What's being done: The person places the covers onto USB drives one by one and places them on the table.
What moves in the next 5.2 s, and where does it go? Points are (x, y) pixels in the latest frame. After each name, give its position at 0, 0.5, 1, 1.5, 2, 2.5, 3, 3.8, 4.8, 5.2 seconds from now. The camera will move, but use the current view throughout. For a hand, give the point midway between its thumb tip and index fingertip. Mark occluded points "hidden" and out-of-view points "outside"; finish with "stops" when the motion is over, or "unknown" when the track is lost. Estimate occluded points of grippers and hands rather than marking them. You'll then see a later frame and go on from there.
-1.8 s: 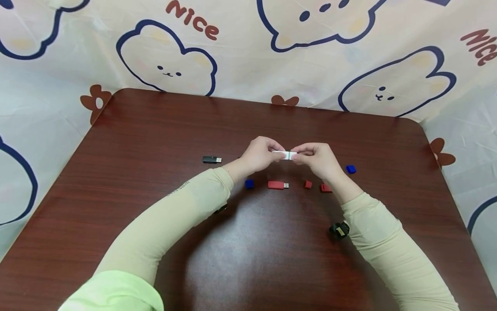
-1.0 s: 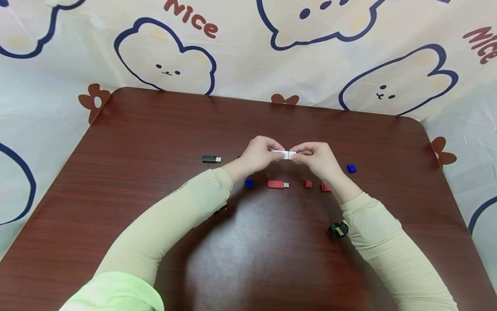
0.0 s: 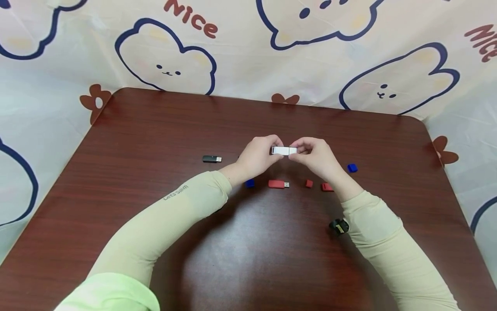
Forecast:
white USB drive: (281, 150) (284, 154) (284, 158) (282, 159) (286, 159) stops
red USB drive: (278, 184) (278, 184) (278, 184) (278, 184) (278, 184) (281, 185) (281, 186) (286, 170) stops
red USB cap: (309, 183) (309, 183) (309, 183) (309, 183) (309, 183) (309, 184) (307, 181) (311, 166) (304, 170) (302, 171)
left hand: (278, 152) (275, 155) (274, 157) (273, 159) (273, 160) (274, 183) (273, 186) (279, 173) (283, 171) (284, 171)
right hand: (285, 152) (287, 157) (286, 160) (285, 161) (293, 161) (305, 184) (304, 182) (304, 167) (298, 169) (297, 171)

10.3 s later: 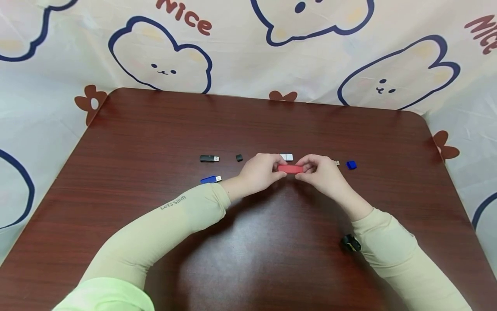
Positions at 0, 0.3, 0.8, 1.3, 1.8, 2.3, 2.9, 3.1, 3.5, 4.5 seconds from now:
red USB drive: (288, 168) (285, 173) (283, 176) (282, 178) stops
red USB cap: (300, 170) (297, 174) (294, 176) (293, 178) stops
left hand: (282, 171) (278, 175) (274, 178) (273, 180) (272, 181) (270, 181) (283, 175) (295, 167) (311, 161) (326, 162)
right hand: (291, 172) (289, 175) (288, 178) (287, 181) (287, 180) (287, 180) (307, 170) (322, 163) (341, 161) (347, 166)

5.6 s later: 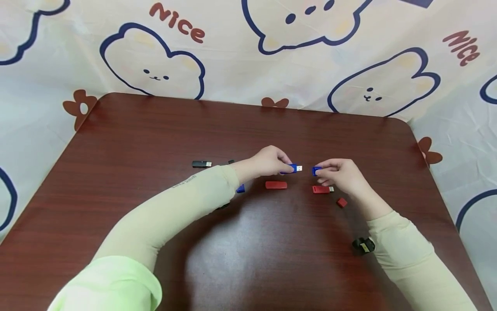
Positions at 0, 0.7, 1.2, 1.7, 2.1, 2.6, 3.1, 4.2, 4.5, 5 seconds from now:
blue USB drive: (294, 168) (274, 175) (273, 176) (276, 178) (276, 178) (277, 179) (278, 178) (280, 175) stops
blue USB cap: (317, 171) (296, 177) (291, 177) (289, 178) (288, 179) (287, 179) (288, 178) (290, 175) stops
left hand: (288, 170) (269, 176) (269, 177) (272, 179) (273, 180) (273, 181) (272, 178) (269, 175) (271, 174) (272, 172)
right hand: (311, 170) (291, 177) (286, 177) (283, 178) (281, 179) (281, 178) (283, 176) (284, 174) stops

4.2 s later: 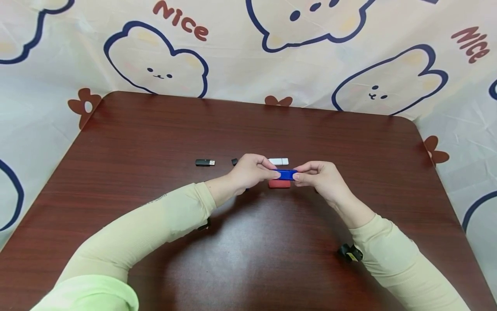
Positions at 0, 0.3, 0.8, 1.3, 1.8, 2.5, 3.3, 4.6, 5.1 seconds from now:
blue USB drive: (283, 175) (285, 174) (285, 171) (283, 172) (293, 169) (313, 166) (320, 166) stops
blue USB cap: (294, 175) (294, 174) (294, 172) (294, 173) (303, 170) (322, 167) (327, 167) stops
red USB cap: hidden hidden hidden hidden hidden (346, 203) (346, 203) (345, 201) (345, 186)
left hand: (273, 174) (274, 173) (275, 171) (276, 174) (285, 170) (302, 167) (309, 164) (318, 190) (317, 188)
right hand: (288, 173) (289, 171) (289, 170) (288, 170) (296, 172) (315, 168) (321, 167) (340, 204) (339, 187)

